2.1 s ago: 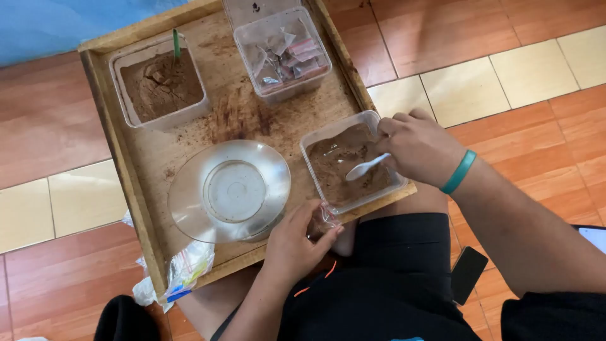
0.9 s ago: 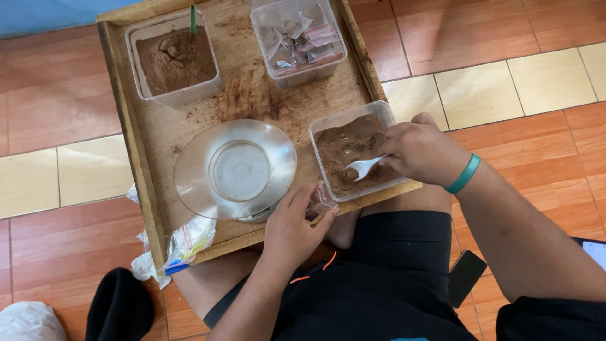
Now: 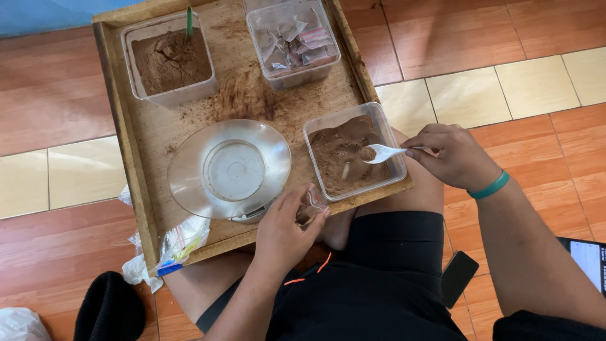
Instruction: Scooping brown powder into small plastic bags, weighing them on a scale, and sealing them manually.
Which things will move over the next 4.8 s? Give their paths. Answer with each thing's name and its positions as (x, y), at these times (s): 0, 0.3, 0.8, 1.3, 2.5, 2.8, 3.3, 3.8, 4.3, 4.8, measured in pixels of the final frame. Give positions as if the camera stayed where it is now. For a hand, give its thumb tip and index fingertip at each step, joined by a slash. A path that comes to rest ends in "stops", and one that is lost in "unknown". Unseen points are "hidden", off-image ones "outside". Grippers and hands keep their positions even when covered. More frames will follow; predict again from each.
white plastic spoon: (392, 152) (393, 152) (392, 154) (393, 154) (350, 181) (349, 166) (355, 168) (359, 171) (390, 158) (390, 160)
small zip bag with brown powder: (310, 206) (310, 206) (311, 204) (312, 203) (325, 194) (317, 195) (310, 202) stops
left hand: (325, 213)/(313, 188) (325, 214)/(314, 189) (325, 214)/(314, 189) (327, 211)/(315, 187) (342, 205)/(331, 179) (332, 205)/(319, 179) (328, 210)/(312, 183) stops
right hand: (408, 151)/(404, 147) (406, 154)/(405, 149) (404, 154)/(404, 151) (406, 155)/(406, 152) (366, 172)/(383, 178) (376, 157)/(382, 165) (369, 167)/(373, 163) (371, 167)/(372, 165) (407, 156)/(407, 153) (407, 157)/(406, 154)

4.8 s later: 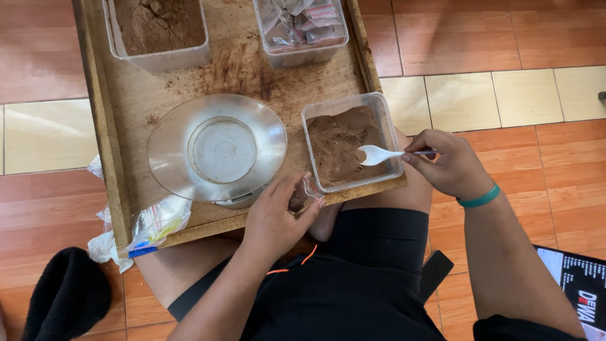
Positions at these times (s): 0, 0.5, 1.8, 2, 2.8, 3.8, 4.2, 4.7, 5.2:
white plastic spoon: (390, 154) (393, 152) (374, 150) (366, 159) (362, 154) (392, 157) (391, 155) (376, 164) (339, 184)
small zip bag with brown powder: (305, 192) (312, 188) (267, 161) (253, 189) (303, 198) (301, 200) (302, 199) (313, 192) (314, 193)
left hand: (320, 200)/(309, 173) (325, 201)/(314, 171) (271, 173)/(282, 139) (225, 197)/(271, 153) (319, 214)/(309, 180) (315, 213)/(306, 180) (317, 213)/(306, 181) (329, 207)/(315, 171) (330, 208)/(318, 175)
right hand: (407, 153)/(408, 150) (411, 153)/(419, 150) (393, 150)/(405, 151) (381, 158)/(386, 153) (379, 157)/(384, 154) (406, 156)/(407, 154) (405, 153)/(407, 153) (399, 163)/(406, 164) (355, 180)/(378, 185)

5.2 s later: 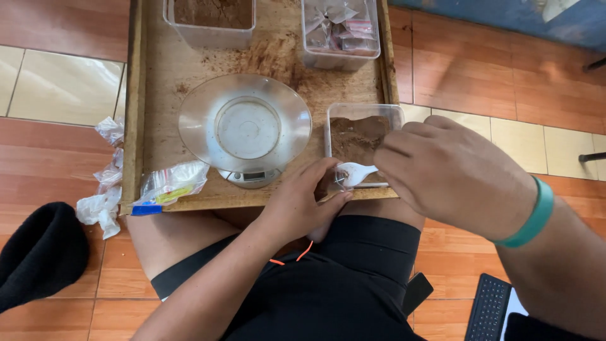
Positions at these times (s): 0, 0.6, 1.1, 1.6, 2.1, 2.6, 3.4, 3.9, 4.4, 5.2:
white plastic spoon: (365, 170) (391, 157) (383, 170) stops
small zip bag with brown powder: (333, 180) (316, 176) (322, 133) (254, 142) (246, 168) (243, 163) (243, 163) (246, 163) (237, 160) (240, 166)
left hand: (347, 196)/(340, 165) (333, 189)/(323, 166) (328, 136)/(332, 118) (240, 142)/(256, 126) (238, 169)/(242, 151) (232, 202)/(229, 199) (249, 204)/(231, 194) (249, 205)/(231, 195) (224, 213)/(222, 206) (203, 208)/(203, 200)
right hand: (383, 166)/(403, 174) (405, 160)/(411, 156) (335, 135)/(347, 136) (269, 133)/(270, 132) (262, 168)/(262, 166) (303, 230)/(302, 225) (282, 236)/(279, 233) (246, 178)/(241, 160) (249, 167)/(235, 153) (245, 170)/(232, 154)

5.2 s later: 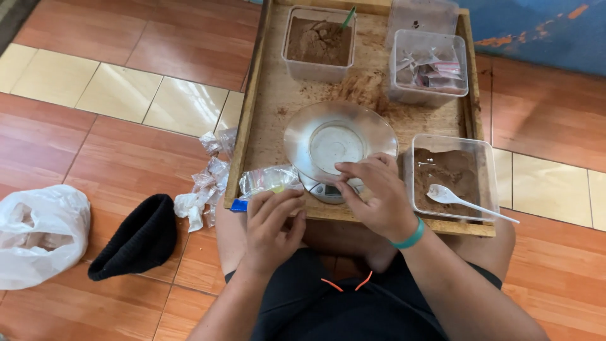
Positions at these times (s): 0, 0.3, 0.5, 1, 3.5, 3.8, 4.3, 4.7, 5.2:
small zip bag with brown powder: (331, 178) (347, 223) (359, 239) (375, 249) hidden hidden hidden hidden hidden
clear pack of zip bags with yellow label: (270, 181) (270, 181) (270, 181) (270, 181) (270, 181) (275, 181) (266, 200) (267, 196) (264, 190)
left hand: (303, 207)/(305, 200) (344, 222)/(343, 209) (357, 233)/(353, 234) (372, 245)/(369, 246) (279, 241)/(286, 239) (263, 193)/(267, 196) (242, 203)/(266, 203) (248, 202)/(247, 213) (248, 192)/(250, 199)
right hand: (341, 181)/(336, 165) (356, 220)/(356, 203) (373, 237)/(377, 216) (375, 259)/(373, 239) (552, 171)/(550, 161) (509, 193)/(509, 183) (504, 191)/(503, 185) (503, 193)/(501, 187) (500, 192)/(498, 189)

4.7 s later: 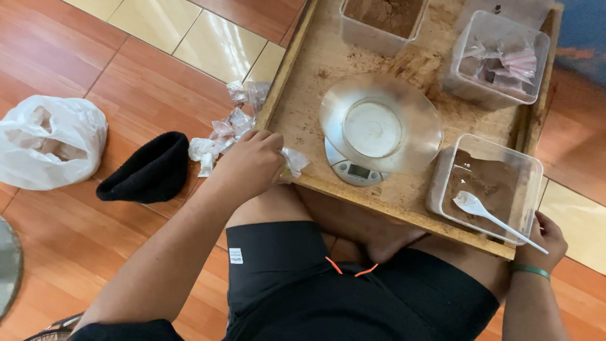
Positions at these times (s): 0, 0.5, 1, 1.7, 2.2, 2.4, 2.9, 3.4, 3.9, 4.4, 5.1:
small empty clear zip bag: hidden hidden hidden hidden hidden hidden hidden hidden hidden (299, 130) (280, 112)
clear pack of zip bags with yellow label: (290, 163) (288, 155) (291, 154) (295, 151) (293, 150) (296, 148) (298, 135) (299, 139) (295, 153) (301, 139) (301, 139)
left hand: (270, 164)/(266, 175) (273, 154)/(273, 162) (280, 155)/(280, 161) (263, 149)/(267, 160) (279, 148)/(276, 150) (283, 158)/(282, 158) (286, 134)/(286, 137) (279, 134)/(279, 133) (286, 150)/(285, 156) (285, 136)/(282, 141) (262, 116)/(272, 110)
right hand: (533, 219)/(532, 213) (530, 217)/(529, 214) (528, 216)/(525, 217) (524, 217)/(524, 217) (525, 216)/(524, 217) (524, 216)/(524, 217) (522, 218)/(523, 217) (522, 218)/(522, 219) (567, 238)/(572, 223) (526, 254)/(532, 250) (463, 246)/(459, 245)

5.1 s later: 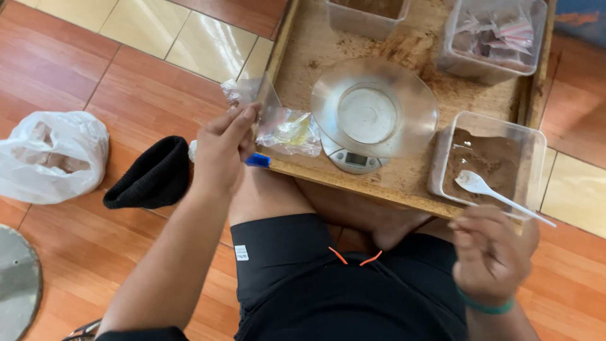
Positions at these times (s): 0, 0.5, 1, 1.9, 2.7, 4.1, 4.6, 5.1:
small empty clear zip bag: (267, 106) (364, 176) (387, 192) (398, 203) (389, 207) (395, 224) (397, 215) (391, 213)
left hand: (249, 111)/(259, 105) (350, 176)/(359, 179) (355, 188)/(346, 165) (400, 229)/(398, 211) (383, 222)/(385, 219) (393, 224)/(386, 196) (392, 237)/(390, 226) (387, 226)/(386, 221)
right hand: (461, 226)/(457, 226) (380, 200)/(382, 183) (391, 209)/(396, 212) (390, 213)/(390, 236) (390, 213)/(391, 234) (394, 226)/(412, 252) (387, 228)/(403, 251) (380, 230)/(395, 249)

